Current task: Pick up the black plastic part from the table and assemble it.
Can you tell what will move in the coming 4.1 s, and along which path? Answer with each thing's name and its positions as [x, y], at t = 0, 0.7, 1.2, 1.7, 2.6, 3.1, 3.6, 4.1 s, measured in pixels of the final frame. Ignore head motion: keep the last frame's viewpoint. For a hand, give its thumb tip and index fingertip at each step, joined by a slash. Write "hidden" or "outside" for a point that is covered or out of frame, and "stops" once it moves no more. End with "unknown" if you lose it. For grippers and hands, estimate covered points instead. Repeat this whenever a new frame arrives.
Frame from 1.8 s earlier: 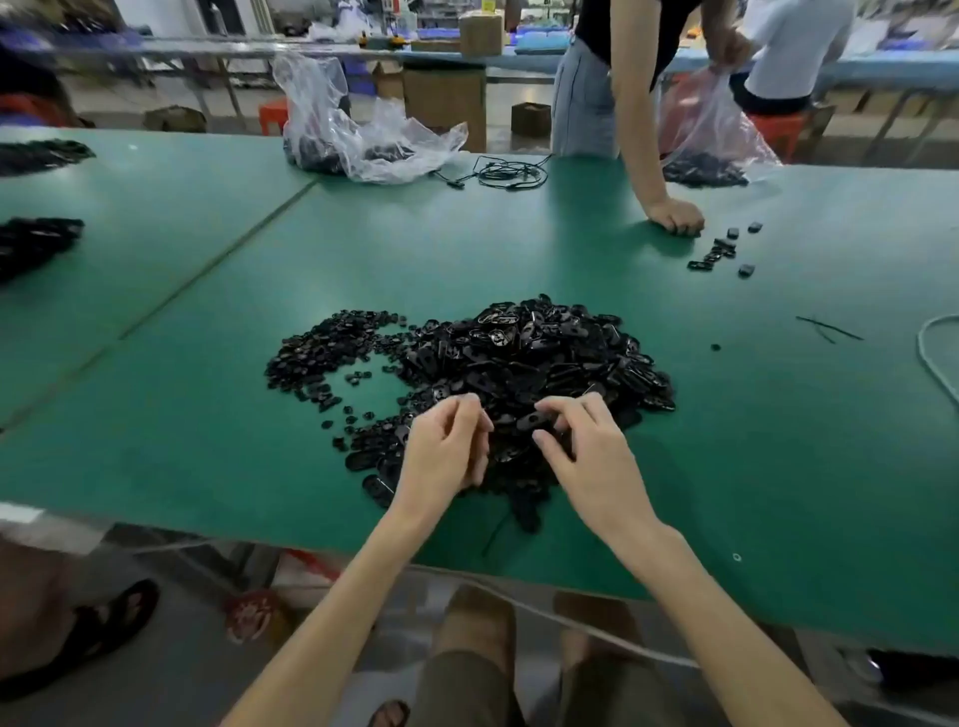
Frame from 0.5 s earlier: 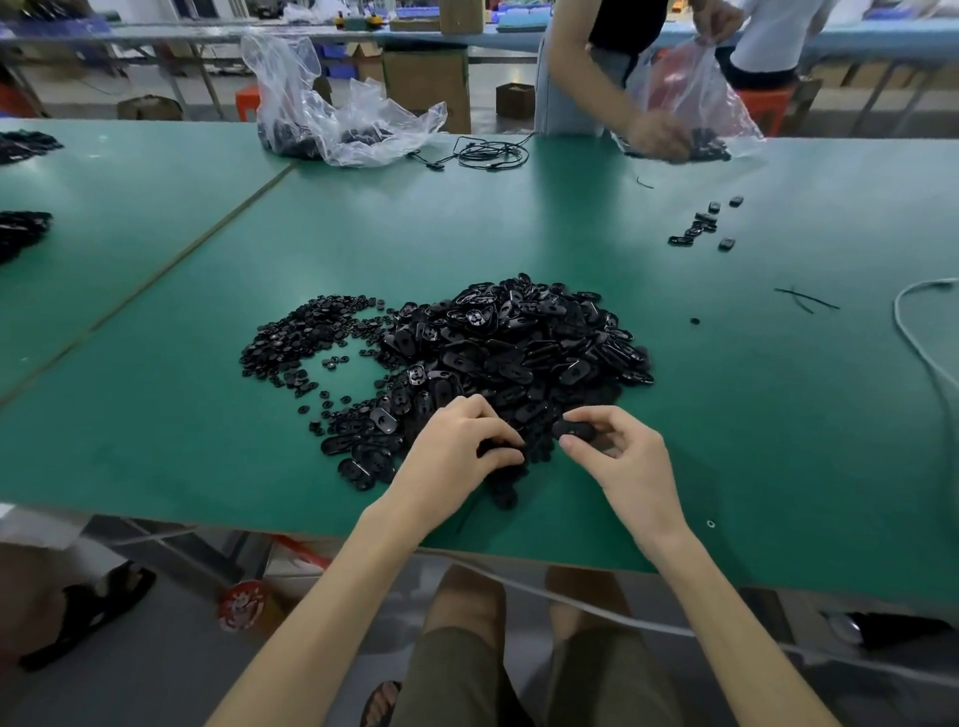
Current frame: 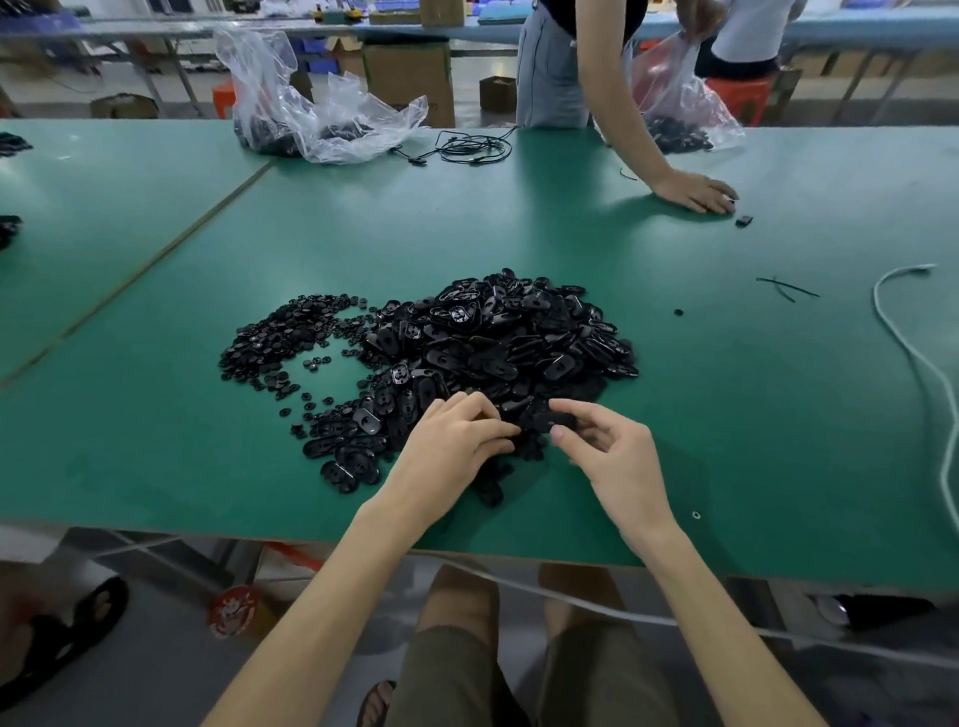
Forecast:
left hand: [510, 440]/[515, 426] [510, 392]/[516, 388] [511, 397]/[522, 382] [520, 401]/[523, 385] [535, 410]/[531, 392] [532, 407]/[534, 399] [540, 413]/[535, 409] [537, 415]/[533, 416]

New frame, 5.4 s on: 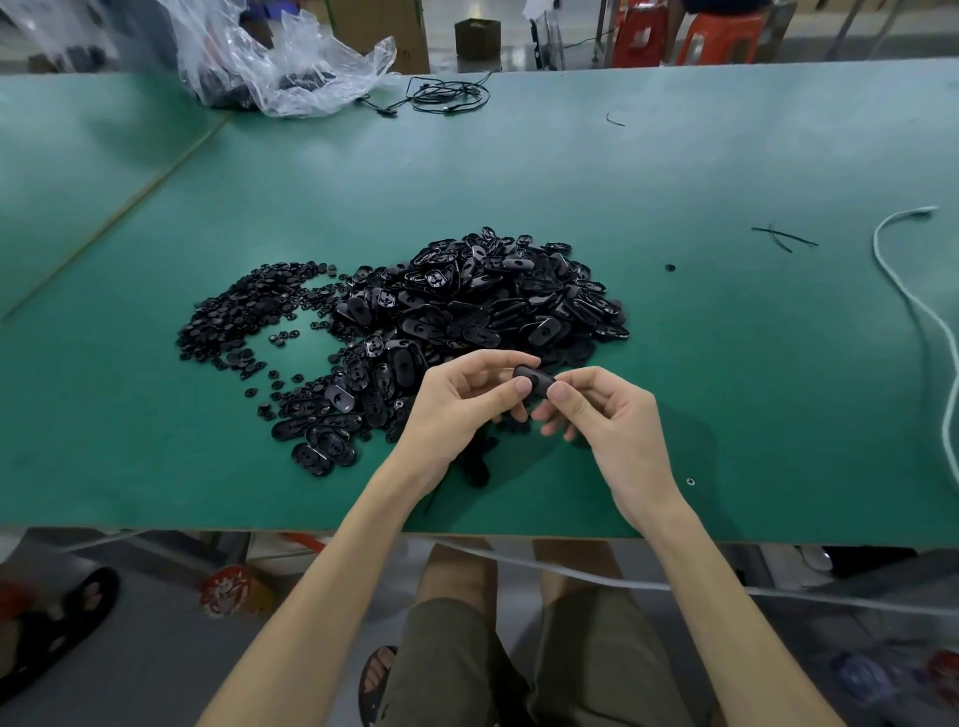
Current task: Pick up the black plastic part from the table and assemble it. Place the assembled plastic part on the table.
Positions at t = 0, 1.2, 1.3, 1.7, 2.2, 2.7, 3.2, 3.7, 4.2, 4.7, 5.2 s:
black oval plastic part: [535, 381] [525, 385] [524, 381] [536, 383] [538, 390] [523, 396] [531, 396] [590, 376] [651, 356] stops
black oval plastic part: hidden hidden hidden hidden hidden hidden hidden hidden hidden [495, 378] [525, 387]
left hand: [524, 384]/[531, 364] [528, 387]/[529, 370] [526, 383]/[527, 362] [528, 395]/[535, 373] [533, 398]/[539, 378] [520, 406]/[532, 392] [525, 397]/[533, 379] [483, 380]/[503, 354] [499, 382]/[491, 363] [479, 382]/[497, 364] [509, 389]/[530, 378]
right hand: [550, 387]/[547, 392] [540, 392]/[542, 404] [530, 399]/[535, 409] [551, 380]/[558, 380] [546, 392]/[552, 388] [533, 402]/[541, 406] [545, 400]/[537, 395] [615, 380]/[638, 339] [593, 389]/[585, 366] [560, 395]/[555, 376] [548, 388]/[538, 377]

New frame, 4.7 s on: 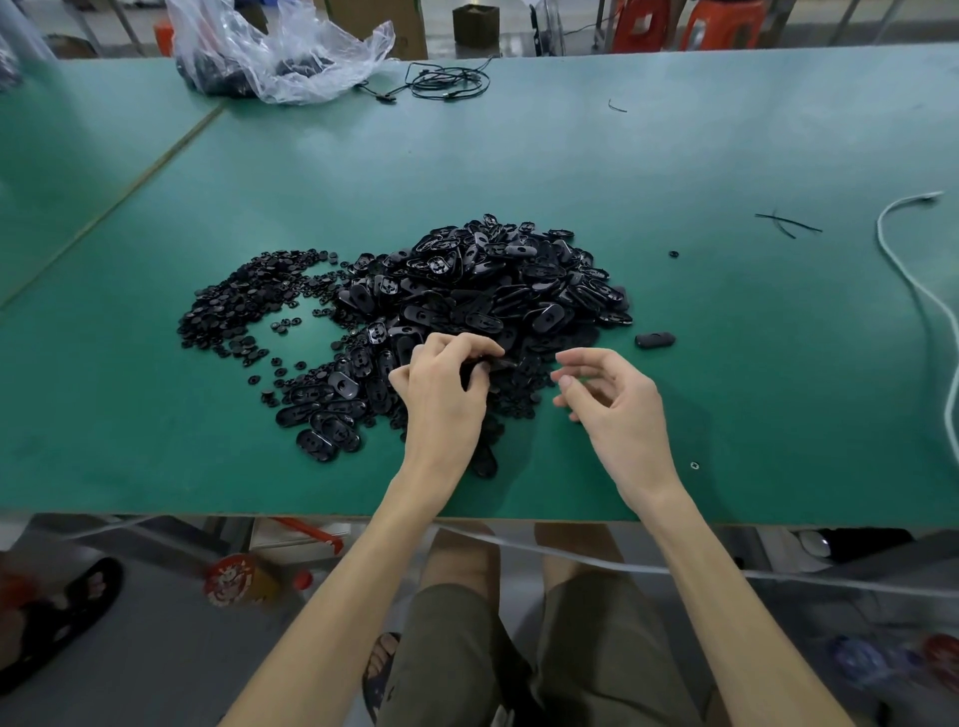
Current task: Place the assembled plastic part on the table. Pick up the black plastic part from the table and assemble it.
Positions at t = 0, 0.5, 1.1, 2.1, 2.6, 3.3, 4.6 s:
black oval plastic part: [499, 364] [529, 373] [551, 374] [572, 361] [562, 367] [549, 369] [548, 364]
left hand: [483, 368]/[501, 350] [513, 374]/[534, 363] [479, 357]/[499, 337] [526, 385]/[534, 375] [503, 368]/[526, 364] [511, 372]/[531, 358] [528, 375]/[528, 350]
right hand: [564, 380]/[559, 362] [552, 373]/[542, 363] [552, 377]/[548, 354] [582, 365]/[582, 337] [567, 375]/[567, 351] [551, 381]/[563, 359] [548, 378]/[564, 354]

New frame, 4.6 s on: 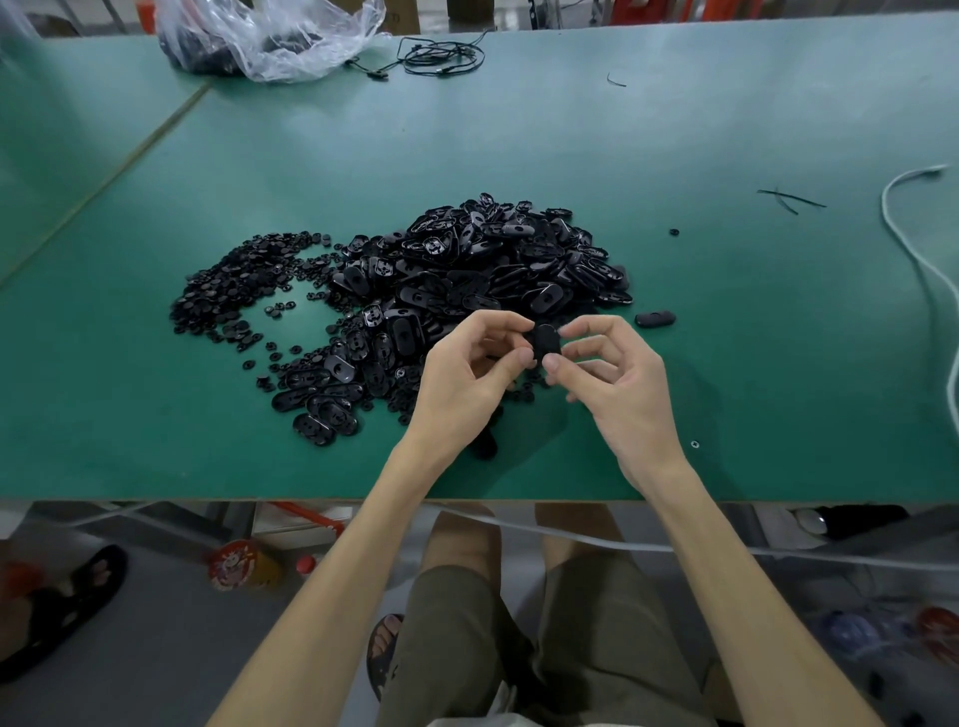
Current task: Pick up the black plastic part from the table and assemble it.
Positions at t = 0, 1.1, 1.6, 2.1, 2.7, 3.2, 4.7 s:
black oval plastic part: [545, 343] [540, 355] [537, 352] [511, 344] [536, 358] stops
left hand: [526, 355]/[525, 330] [527, 356]/[522, 340] [533, 355]/[532, 333] [520, 340]/[504, 338] [547, 372]/[537, 349] [531, 367]/[543, 341] [524, 366]/[540, 345]
right hand: [546, 358]/[562, 334] [537, 370]/[559, 366] [539, 375]/[555, 367] [537, 365]/[534, 351] [545, 355]/[546, 355] [551, 357]/[560, 349] [549, 363]/[562, 357]

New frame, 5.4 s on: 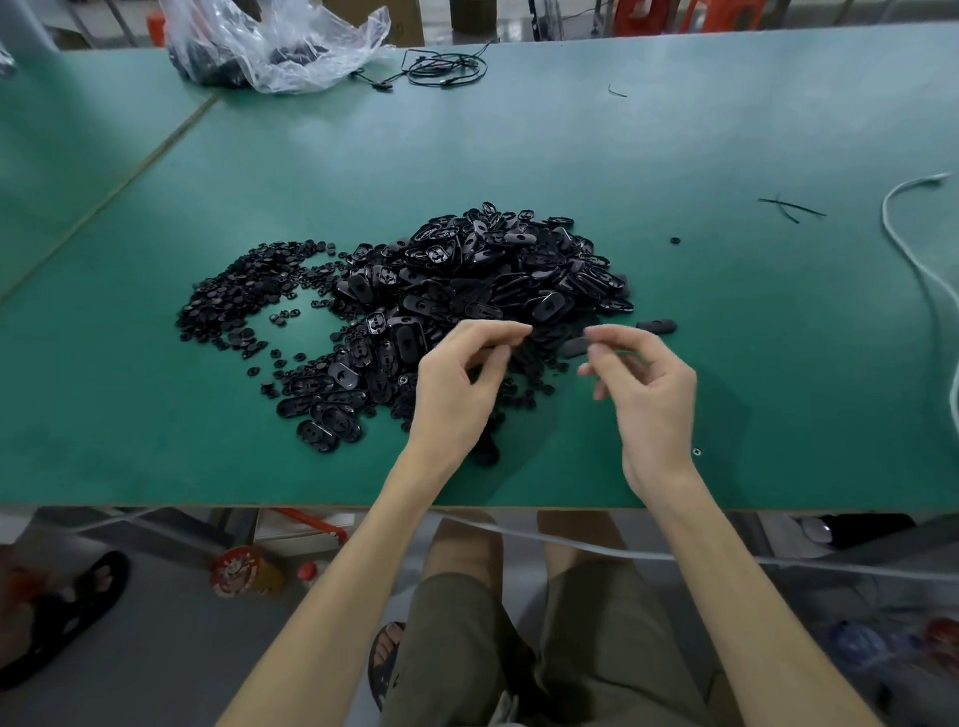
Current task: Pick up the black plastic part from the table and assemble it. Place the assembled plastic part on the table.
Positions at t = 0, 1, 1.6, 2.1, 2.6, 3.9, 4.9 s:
black oval plastic part: [575, 346] [643, 314] stops
black oval plastic part: hidden hidden [544, 359] [553, 370] [500, 328] [530, 343] [519, 340]
left hand: [501, 353]/[520, 332] [496, 358]/[489, 340] [520, 369]/[511, 365] [544, 381]/[530, 361] [492, 334]/[488, 333] [519, 353]/[519, 344] [521, 358]/[531, 340]
right hand: [594, 352]/[589, 337] [543, 385]/[536, 362] [562, 363]/[552, 351] [576, 354]/[566, 352] [528, 389]/[531, 371] [573, 352]/[574, 355] [556, 364]/[549, 347]

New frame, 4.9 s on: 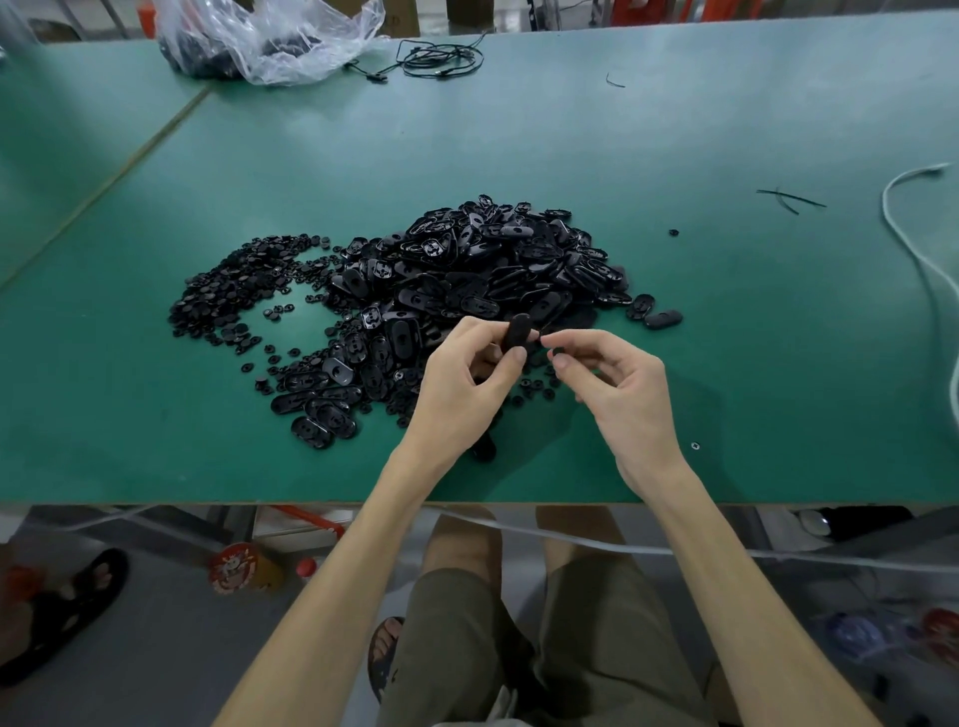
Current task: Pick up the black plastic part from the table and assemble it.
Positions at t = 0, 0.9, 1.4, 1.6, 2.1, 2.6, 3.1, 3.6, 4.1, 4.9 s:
black oval plastic part: [515, 334] [545, 344] [545, 351] [539, 351] [512, 337] [539, 354] [524, 362] [520, 363] [531, 351] [623, 330]
left hand: [517, 352]/[527, 334] [535, 362]/[532, 350] [540, 371]/[538, 357] [532, 363]/[530, 353] [509, 345]/[511, 344] [533, 365]/[532, 361] [523, 373]/[526, 367] [524, 369]/[525, 367] [520, 360]/[531, 351] [506, 360]/[514, 329]
right hand: [553, 358]/[546, 341] [554, 357]/[562, 345] [552, 362]/[554, 355] [558, 358]/[549, 346] [545, 369]/[520, 337] [550, 362]/[546, 344] [539, 371]/[538, 353] [539, 370]/[534, 355] [551, 369]/[534, 364] [603, 349]/[640, 299]

